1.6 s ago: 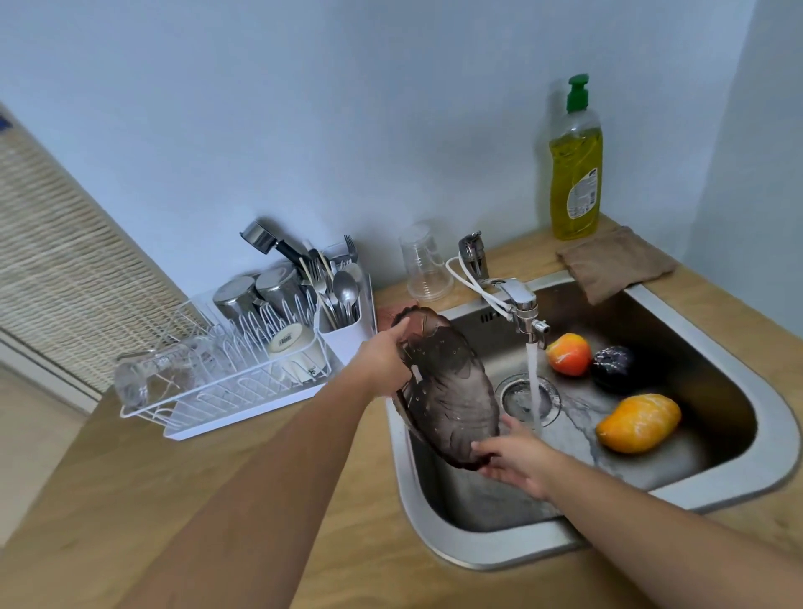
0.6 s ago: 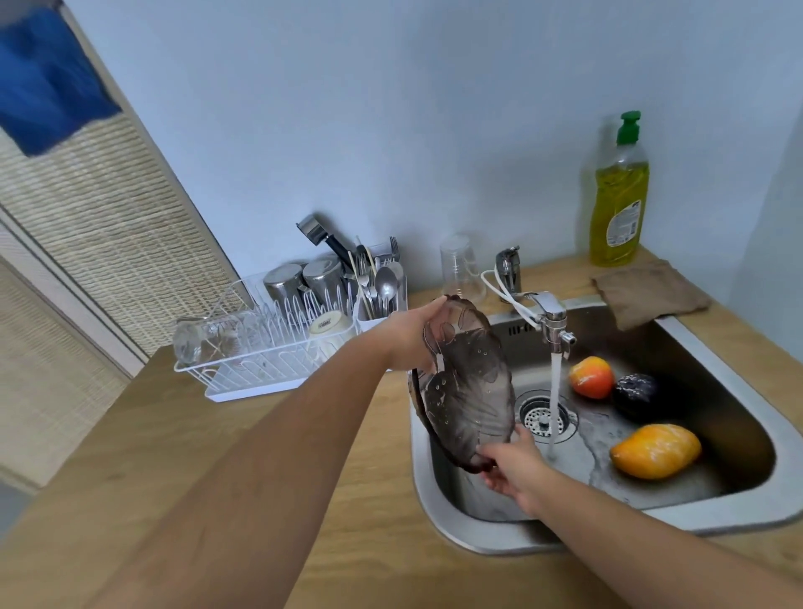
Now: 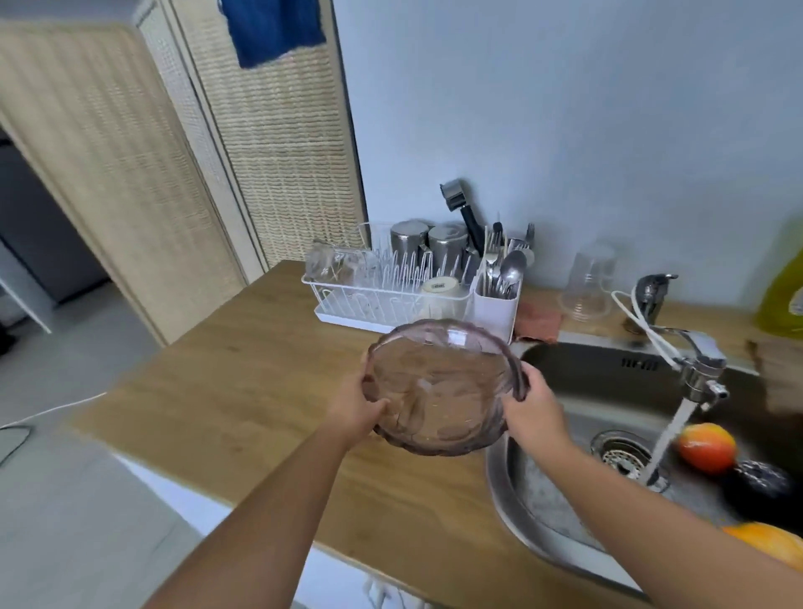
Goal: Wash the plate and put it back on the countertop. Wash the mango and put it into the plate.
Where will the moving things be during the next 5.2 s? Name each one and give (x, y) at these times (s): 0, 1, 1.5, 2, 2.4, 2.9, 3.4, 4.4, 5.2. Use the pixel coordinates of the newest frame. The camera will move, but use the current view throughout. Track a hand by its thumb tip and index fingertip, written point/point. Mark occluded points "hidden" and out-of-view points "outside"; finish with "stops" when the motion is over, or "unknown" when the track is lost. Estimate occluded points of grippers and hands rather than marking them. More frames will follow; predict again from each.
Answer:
brown glass plate: (443, 387) (409, 388) stops
yellow mango: (768, 544) (768, 544) (745, 543) (714, 488) (641, 433) (653, 437) (692, 465) (648, 431) (652, 452)
left hand: (390, 403)/(373, 351) (593, 406)/(603, 388) (736, 564)/(710, 513) (691, 495)/(697, 470) (631, 419)/(622, 422) (645, 412)/(647, 422) (677, 430)/(682, 450) (620, 417)/(643, 446) (631, 405)/(632, 431)
right hand: (506, 393)/(510, 362) (684, 445)/(678, 450) (768, 543)/(745, 517) (726, 526)/(700, 461) (636, 438)/(639, 412) (671, 417)/(668, 437) (698, 443)/(688, 450) (657, 416)/(654, 412) (669, 431)/(665, 411)

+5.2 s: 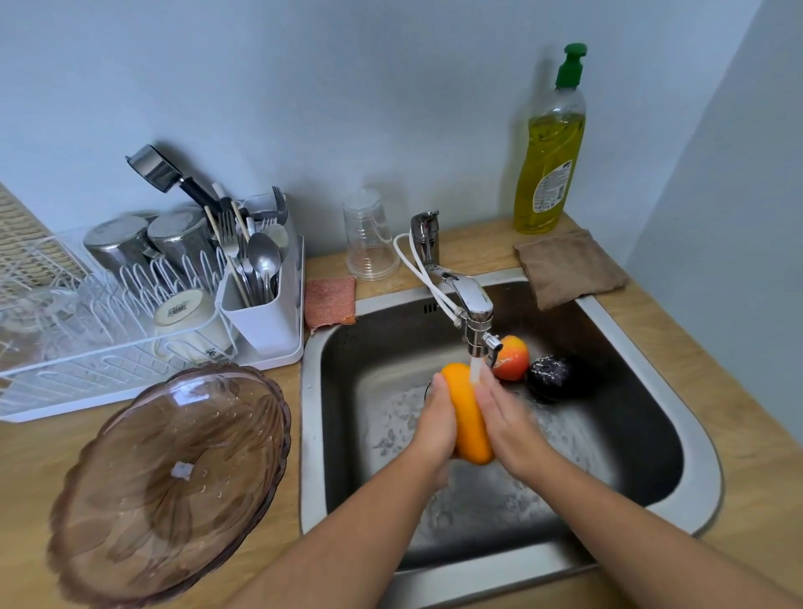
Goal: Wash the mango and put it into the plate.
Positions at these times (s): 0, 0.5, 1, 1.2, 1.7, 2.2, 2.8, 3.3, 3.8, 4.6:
yellow mango: (467, 413) (468, 398) (500, 406) (490, 400) (466, 415) (478, 416) (489, 421) (475, 398) (491, 408) (475, 415)
left hand: (438, 370)/(450, 386) (452, 355)/(451, 362) (477, 364)/(483, 367) (473, 365)/(470, 361) (438, 361)/(447, 351) (453, 369)/(461, 356) (459, 371)/(462, 360) (456, 350)/(462, 346) (454, 352)/(469, 355) (441, 352)/(440, 335)
right hand: (474, 385)/(468, 360) (470, 405)/(473, 365) (506, 392)/(499, 378) (504, 384)/(492, 370) (478, 384)/(469, 369) (486, 385)/(479, 360) (486, 366)/(471, 361) (482, 384)/(479, 358) (505, 373)/(489, 389) (487, 393)/(477, 373)

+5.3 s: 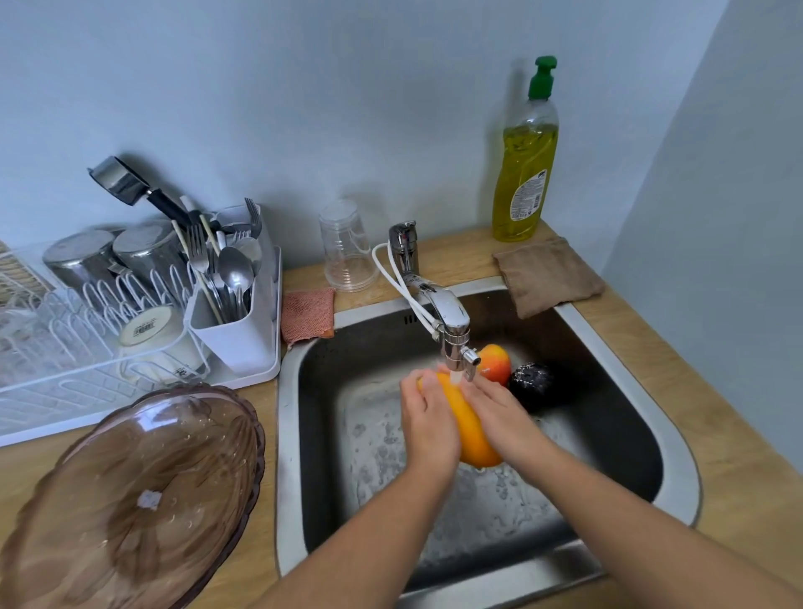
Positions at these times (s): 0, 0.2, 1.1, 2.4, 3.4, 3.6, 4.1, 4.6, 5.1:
yellow mango: (468, 423) (451, 407) (480, 421) (464, 420) (453, 423) (447, 419) (476, 420) (473, 414) (432, 413)
left hand: (427, 370)/(439, 370) (414, 359)/(422, 356) (451, 371)/(462, 369) (450, 391)/(437, 364) (430, 389)/(433, 377) (415, 385)/(424, 379) (446, 381)/(458, 387) (446, 381)/(448, 387) (404, 385)/(420, 393)
right hand: (460, 381)/(440, 380) (464, 407)/(460, 378) (495, 378)/(474, 399) (482, 393)/(466, 384) (468, 389)/(455, 369) (449, 424)/(458, 382) (495, 400)/(485, 401) (501, 399)/(480, 418) (438, 411)/(435, 372)

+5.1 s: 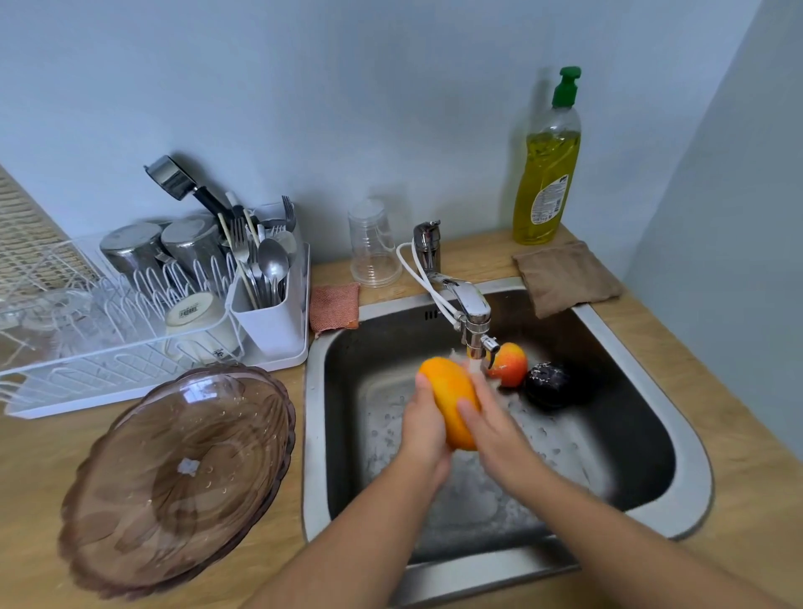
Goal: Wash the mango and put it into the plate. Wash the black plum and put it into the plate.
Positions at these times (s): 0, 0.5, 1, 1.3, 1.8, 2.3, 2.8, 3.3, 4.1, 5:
yellow mango: (450, 401) (486, 414) (454, 441) (417, 413) (394, 380) (404, 387) (233, 386) (199, 456) (158, 478) (158, 478)
left hand: (425, 373)/(439, 383) (482, 376)/(475, 371) (457, 425)/(436, 402) (406, 403)/(400, 371) (378, 394)/(359, 352) (389, 397)/(369, 360) (168, 375)/(170, 366) (134, 449)/(129, 433) (492, 402)/(506, 402) (527, 393)/(520, 397)
right hand: (457, 397)/(455, 361) (481, 418)/(501, 363) (451, 467)/(462, 401) (417, 442)/(421, 372) (392, 416)/(398, 345) (404, 421)/(405, 354) (194, 387)/(214, 354) (143, 467)/(175, 428) (540, 402)/(540, 380) (545, 394)/(560, 377)

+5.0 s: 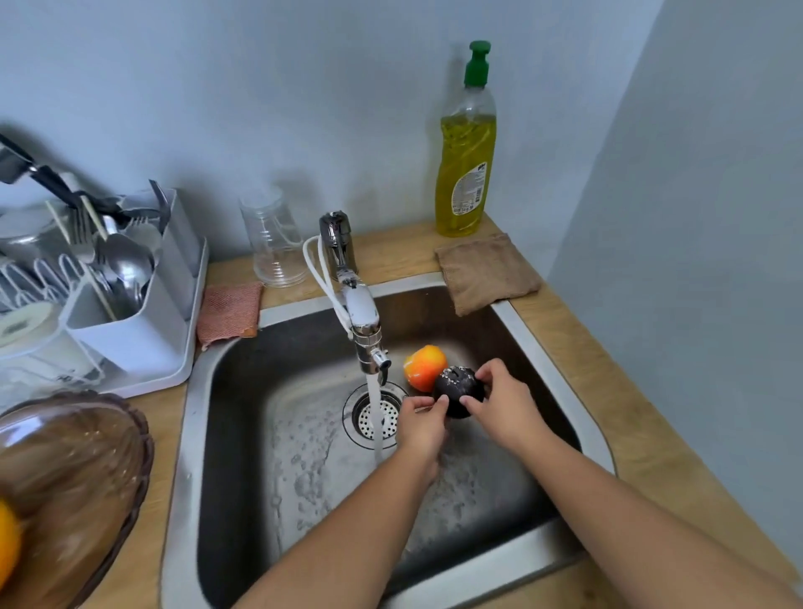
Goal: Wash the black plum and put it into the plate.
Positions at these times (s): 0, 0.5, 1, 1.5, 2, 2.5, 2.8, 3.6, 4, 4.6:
black plum: (458, 390) (375, 417) (359, 421) (390, 409) (388, 410) (377, 428) (371, 421) (396, 427) (376, 434) (370, 412)
left hand: (445, 398)/(438, 402) (359, 407)/(365, 402) (350, 396)/(365, 391) (382, 380)/(382, 396) (367, 374)/(383, 389) (364, 395)/(380, 390) (356, 404)/(369, 382) (407, 447)/(386, 390) (362, 401)/(386, 396) (400, 435)/(374, 378)
right hand: (461, 399)/(478, 379) (385, 412)/(388, 390) (380, 389)/(358, 399) (406, 371)/(384, 386) (403, 368)/(389, 400) (390, 379)/(371, 411) (383, 388)/(363, 401) (418, 393)/(391, 394) (375, 421)/(360, 404) (389, 392)/(370, 382)

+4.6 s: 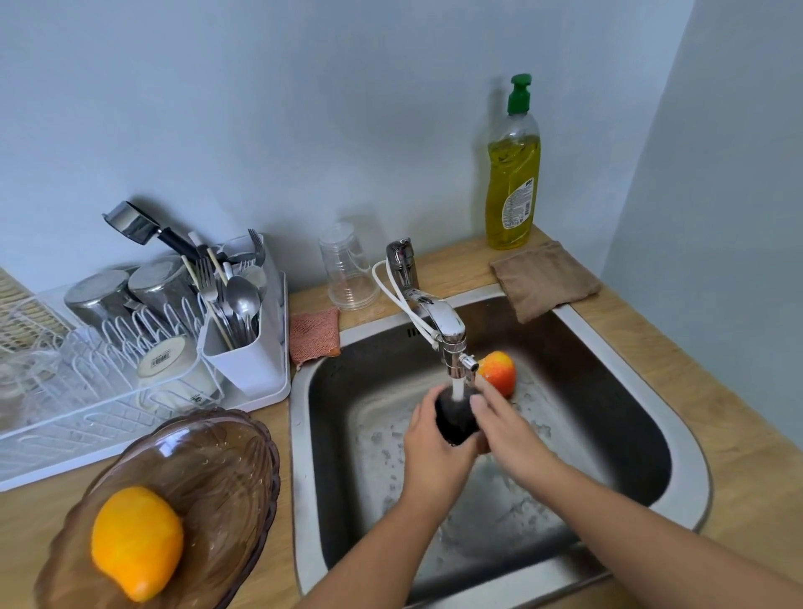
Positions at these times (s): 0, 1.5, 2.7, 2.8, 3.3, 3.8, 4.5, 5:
black plum: (457, 414) (465, 422) (389, 438) (385, 435) (388, 438) (393, 442) (189, 449) (186, 472)
left hand: (486, 435)/(455, 384) (435, 395)/(476, 439) (397, 471)/(374, 417) (391, 468)/(369, 418) (399, 469)/(373, 420) (403, 471)/(378, 422) (193, 477)/(163, 428) (185, 488)/(159, 445)
right hand: (472, 395)/(454, 387) (476, 380)/(470, 407) (402, 468)/(389, 416) (398, 466)/(385, 413) (401, 468)/(387, 416) (409, 471)/(393, 418) (201, 480)/(191, 419) (190, 490)/(189, 425)

